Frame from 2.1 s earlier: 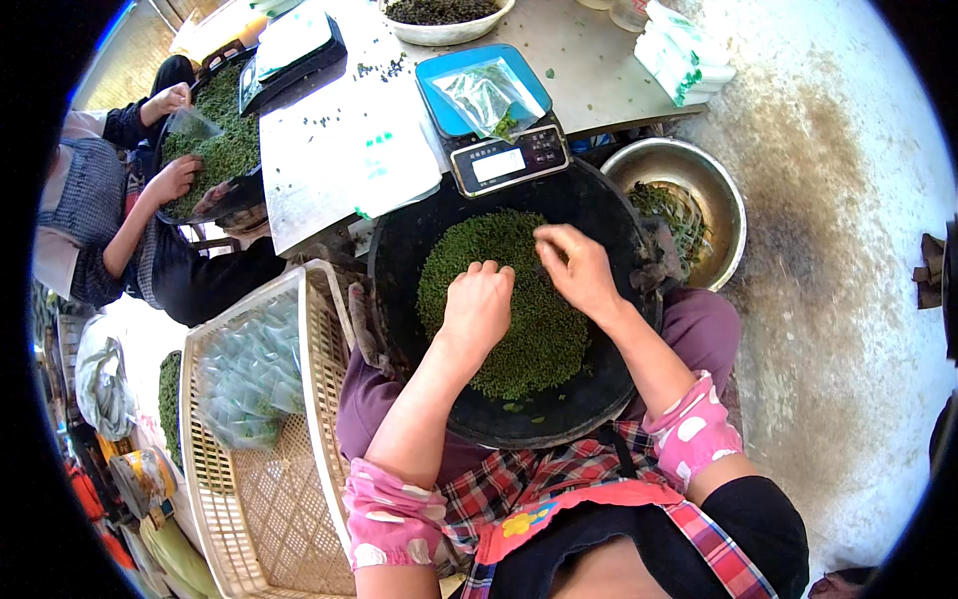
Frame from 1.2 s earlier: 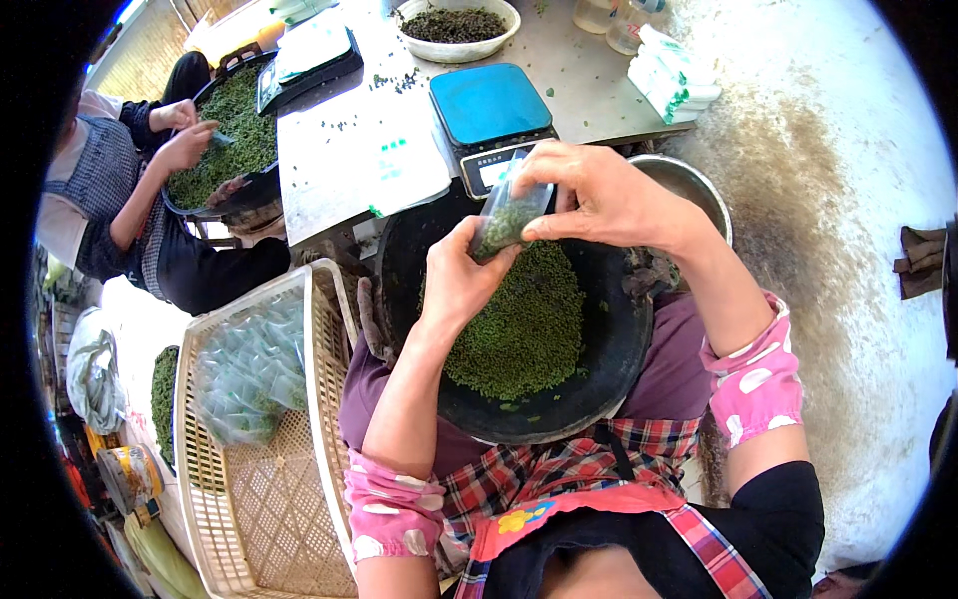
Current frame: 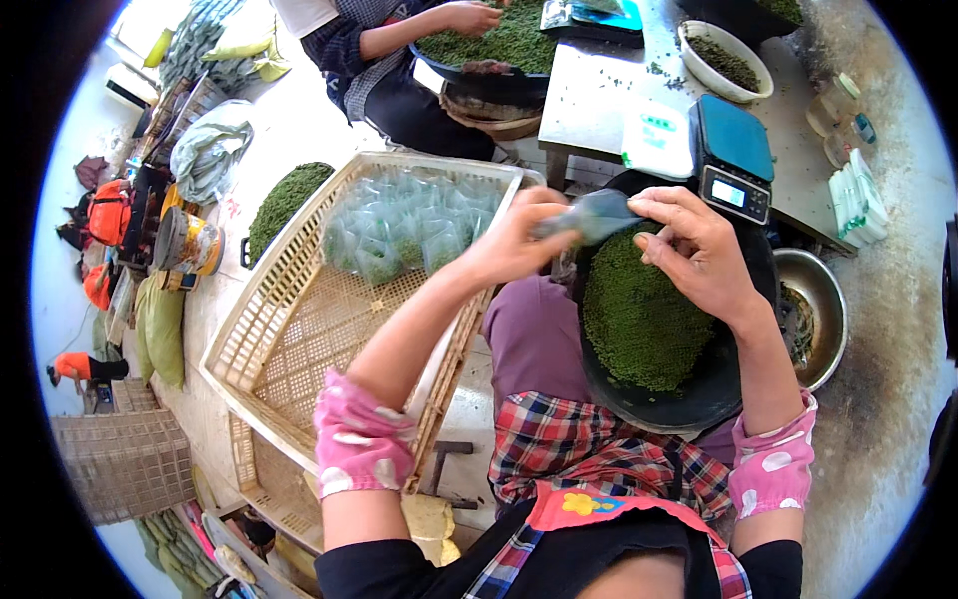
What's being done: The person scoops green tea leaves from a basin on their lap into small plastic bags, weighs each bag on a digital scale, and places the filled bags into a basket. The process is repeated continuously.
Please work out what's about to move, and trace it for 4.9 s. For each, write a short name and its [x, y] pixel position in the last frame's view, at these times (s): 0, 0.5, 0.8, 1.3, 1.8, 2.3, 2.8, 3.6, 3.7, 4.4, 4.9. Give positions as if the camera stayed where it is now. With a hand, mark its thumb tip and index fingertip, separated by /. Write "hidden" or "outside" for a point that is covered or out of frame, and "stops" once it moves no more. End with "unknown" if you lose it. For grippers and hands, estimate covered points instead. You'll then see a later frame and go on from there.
small clear plastic bag of tea leaves: [594, 219] [397, 251] [397, 251] [397, 251] hidden hidden hidden hidden hidden hidden hidden
small clear plastic bag: hidden hidden hidden hidden [662, 138] [656, 136] [691, 262] [686, 280] [679, 280] [679, 275] [675, 266]
handful of green tea leaves: hidden hidden hidden hidden hidden hidden hidden [723, 301] [724, 286] [698, 284] [694, 280]
left hand: [572, 241]/[576, 224] [389, 251]/[372, 230] [412, 277]/[403, 280] [395, 234]/[388, 241] [642, 169]/[654, 153] [638, 134]/[645, 119] [681, 247]/[691, 243] [674, 271]/[682, 274] [675, 285]/[678, 284] [674, 285]/[684, 273] [669, 281]/[685, 264]
right hand: [647, 246]/[639, 212] [669, 295]/[664, 289] [666, 326]/[662, 322] [626, 341]/[629, 333] [616, 367]/[619, 354] [633, 350]/[636, 340] [700, 289]/[703, 310] [743, 284]/[721, 278] [752, 273]/[740, 266] [694, 298]/[706, 270] [694, 320]/[691, 282]

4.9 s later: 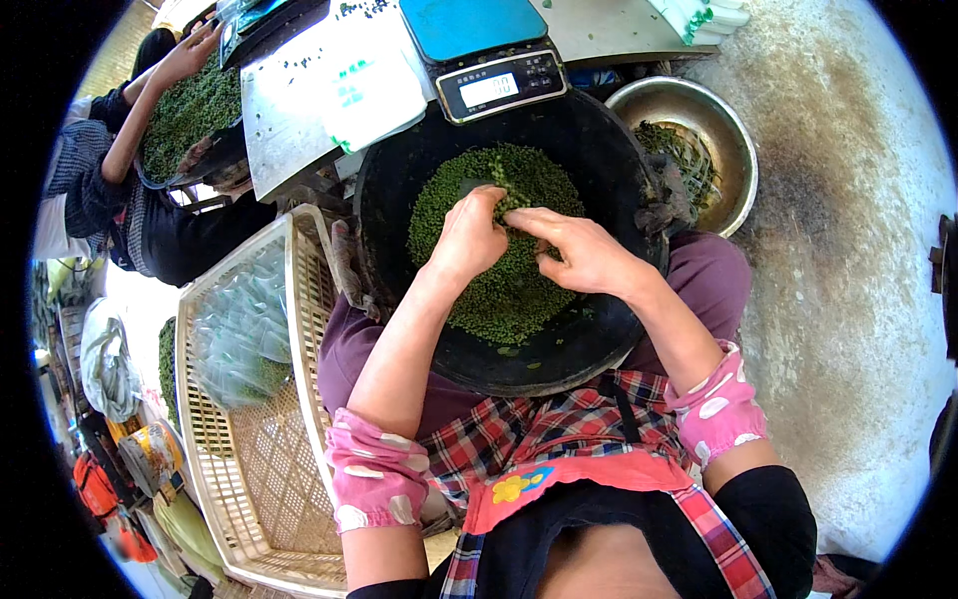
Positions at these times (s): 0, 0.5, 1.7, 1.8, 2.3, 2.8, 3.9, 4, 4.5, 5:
small clear plastic bag: [491, 198] [504, 201] [557, 43] [499, 10] [481, 22] stops
left hand: [488, 224]/[497, 191] [485, 224]/[502, 183] [465, 168]/[477, 145] [478, 179]/[492, 164] [481, 216]/[500, 196] [492, 237]/[503, 221] [497, 166]/[502, 151] [496, 165]/[501, 148] [489, 167]/[489, 159] [498, 182]/[497, 178]
right hand: [540, 253]/[510, 215] [535, 235]/[512, 211] [567, 73]/[552, 49] [505, 56]/[505, 17] [486, 325]/[496, 306] [501, 254]/[504, 238] [527, 178]/[517, 153] [532, 174]/[521, 152] [530, 175]/[525, 158] [516, 42]/[515, 25]

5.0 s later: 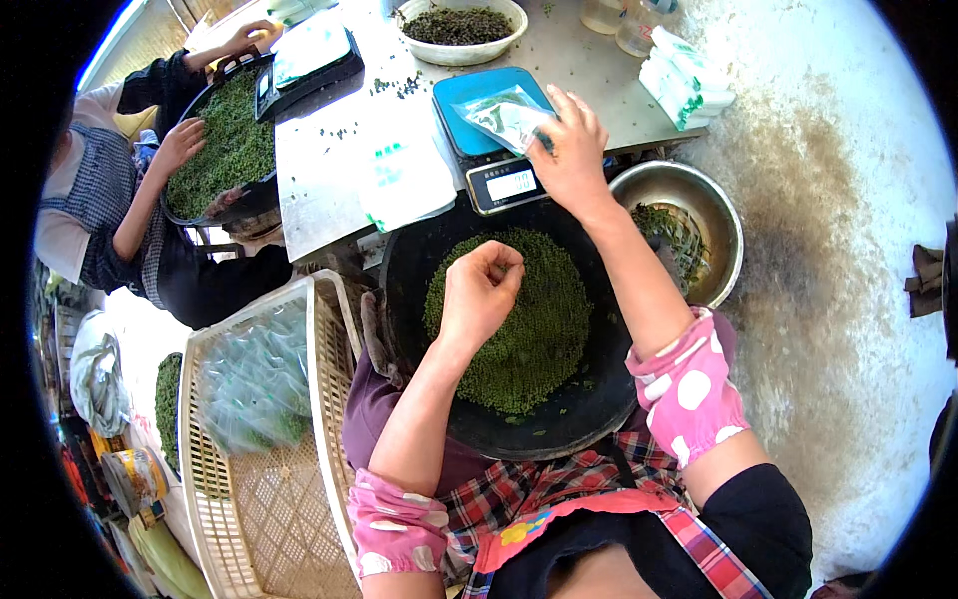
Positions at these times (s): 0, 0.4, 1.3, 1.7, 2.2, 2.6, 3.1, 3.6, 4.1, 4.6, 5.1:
small clear plastic bag: [506, 117] [506, 117] [506, 117] [505, 121] [528, 121] [519, 120] [510, 123] [509, 121] [487, 232] [527, 289] [422, 300]
left hand: [514, 269]/[513, 266] [517, 277]/[514, 269] [509, 289]/[511, 277] [522, 178]/[532, 157] [524, 139]/[521, 133] [523, 161]/[528, 144] [500, 286]/[506, 271] [512, 292]/[516, 272] [486, 261]/[465, 221] [533, 327]/[526, 301] [414, 326]/[413, 304]
right hand: [534, 142]/[533, 125] [514, 348]/[514, 333] [536, 241]/[549, 211] [546, 169]/[547, 160] [542, 199]/[547, 187] [540, 296]/[538, 285] [533, 314]/[530, 306] [518, 169]/[522, 141] [511, 260]/[500, 236] [552, 310]/[531, 310] [432, 329]/[419, 317]

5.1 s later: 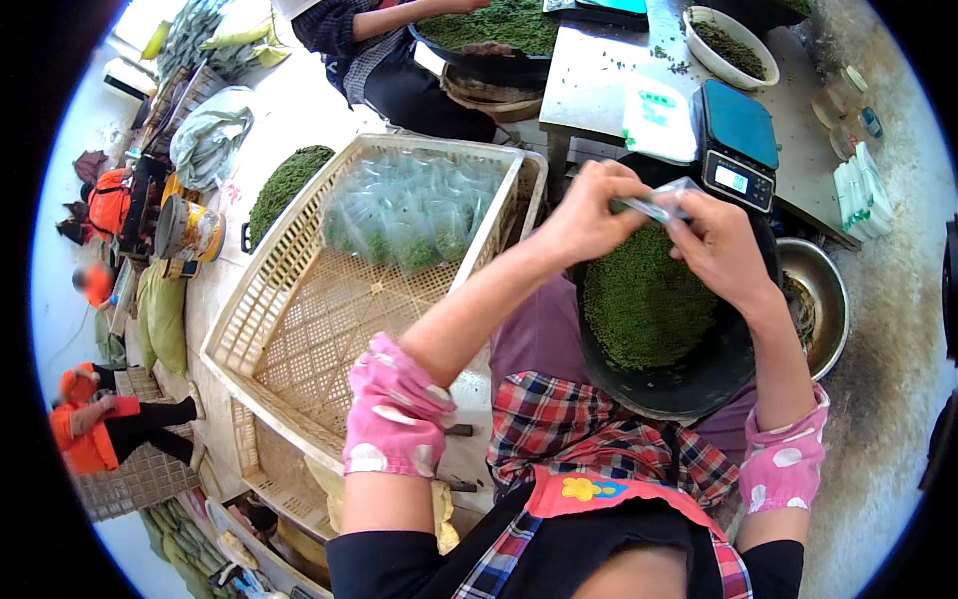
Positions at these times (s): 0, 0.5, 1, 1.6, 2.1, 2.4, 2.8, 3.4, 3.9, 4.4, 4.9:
small clear plastic bag: [659, 202] [429, 247] [446, 247] [440, 242] hidden hidden hidden hidden hidden hidden hidden
small clear plastic bag: hidden hidden hidden hidden [662, 117] [662, 117] [662, 126] [698, 211] [691, 228] [679, 252] [683, 238]
handful of green tea leaves: hidden hidden hidden hidden hidden hidden hidden hidden [622, 300] [729, 248] [696, 255]
left hand: [641, 216]/[649, 201] [438, 251]/[430, 235] [437, 253]/[442, 230] [440, 272]/[449, 259] [544, 166]/[548, 159] [644, 146]/[653, 132] [655, 138]/[661, 133] [672, 201]/[671, 197] [678, 227]/[693, 218] [674, 262]/[673, 261] [674, 255]/[684, 242]
right hand: [668, 220]/[661, 207] [624, 237]/[614, 225] [624, 338]/[629, 330] [633, 344]/[636, 336] [632, 342]/[634, 336] [623, 343]/[625, 336] [647, 310]/[649, 302] [635, 234]/[657, 225] [608, 305]/[624, 282] [759, 237]/[743, 225] [690, 267]/[698, 255]

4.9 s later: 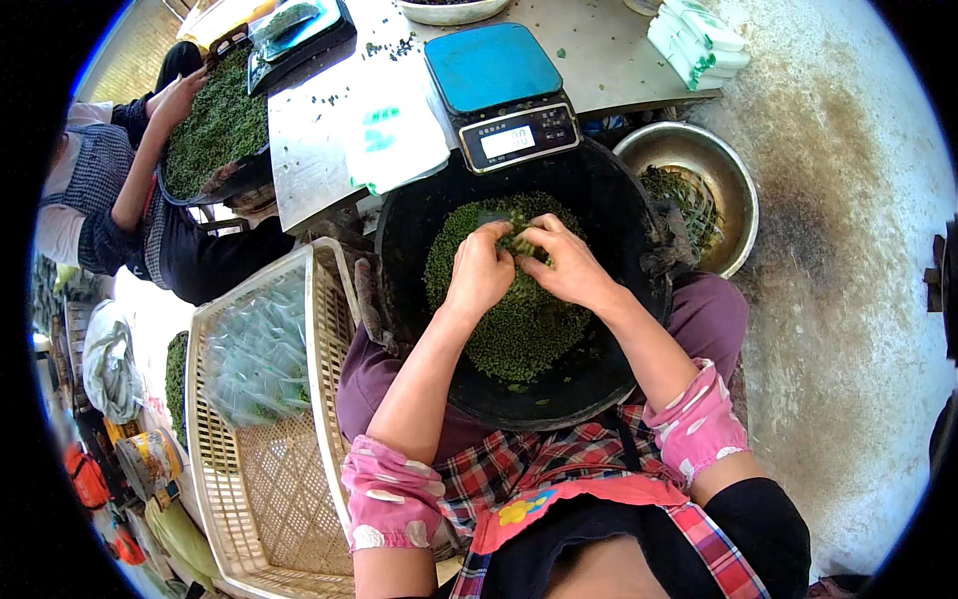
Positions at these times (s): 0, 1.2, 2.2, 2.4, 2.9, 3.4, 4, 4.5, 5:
small clear plastic bag: [500, 229] [511, 230] [519, 233] [523, 234] [517, 262] [549, 191] [502, 82] stops
left hand: [499, 255]/[505, 231] [502, 256]/[512, 221] [504, 253]/[518, 227] [506, 255]/[515, 224] [512, 259]/[531, 227] [461, 209]/[471, 188] [506, 235]/[509, 216] [502, 272]/[506, 250] [500, 277]/[502, 255]
right hand: [523, 258]/[525, 237] [527, 333]/[517, 315] [535, 256]/[533, 235] [549, 265]/[539, 226] [522, 279]/[508, 258] [564, 203]/[550, 189] [499, 319]/[513, 311] [500, 329]/[493, 320] [544, 132]/[527, 105]

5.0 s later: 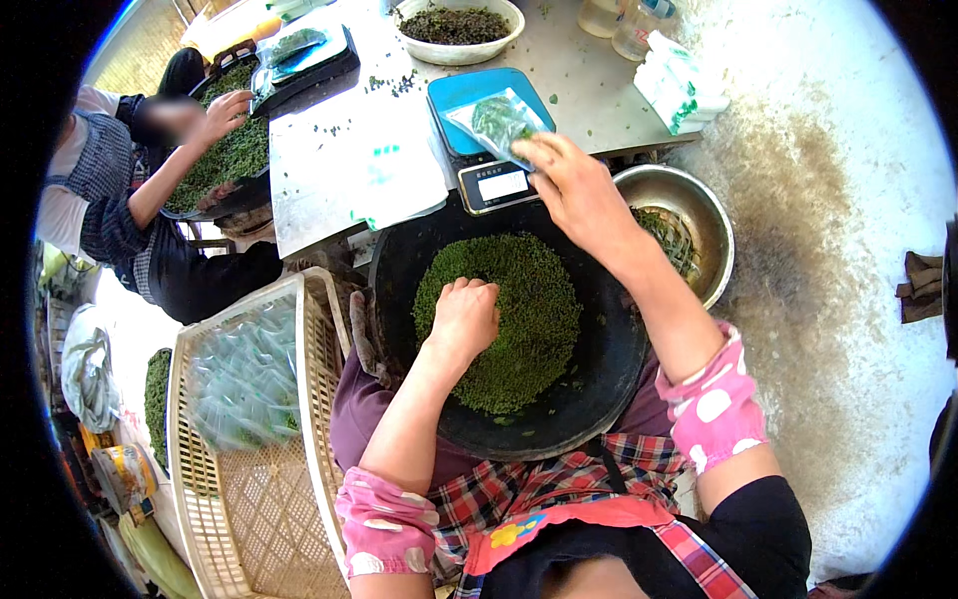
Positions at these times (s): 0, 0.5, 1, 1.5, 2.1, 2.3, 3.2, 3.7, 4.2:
left hand: [489, 314]/[491, 293] [498, 313]/[497, 294] [486, 311]/[489, 294] [482, 294]/[482, 276] [523, 296]/[526, 265] [511, 291]/[518, 274] [505, 277]/[503, 269] [503, 281]/[500, 273] [501, 301]/[498, 295]
right hand: [539, 177]/[525, 151] [520, 321]/[521, 306] [478, 342]/[479, 337] [534, 163]/[531, 144] [519, 281]/[512, 278] [521, 289]/[518, 285] [516, 136]/[515, 132] [523, 295]/[518, 286] [503, 358]/[499, 352]

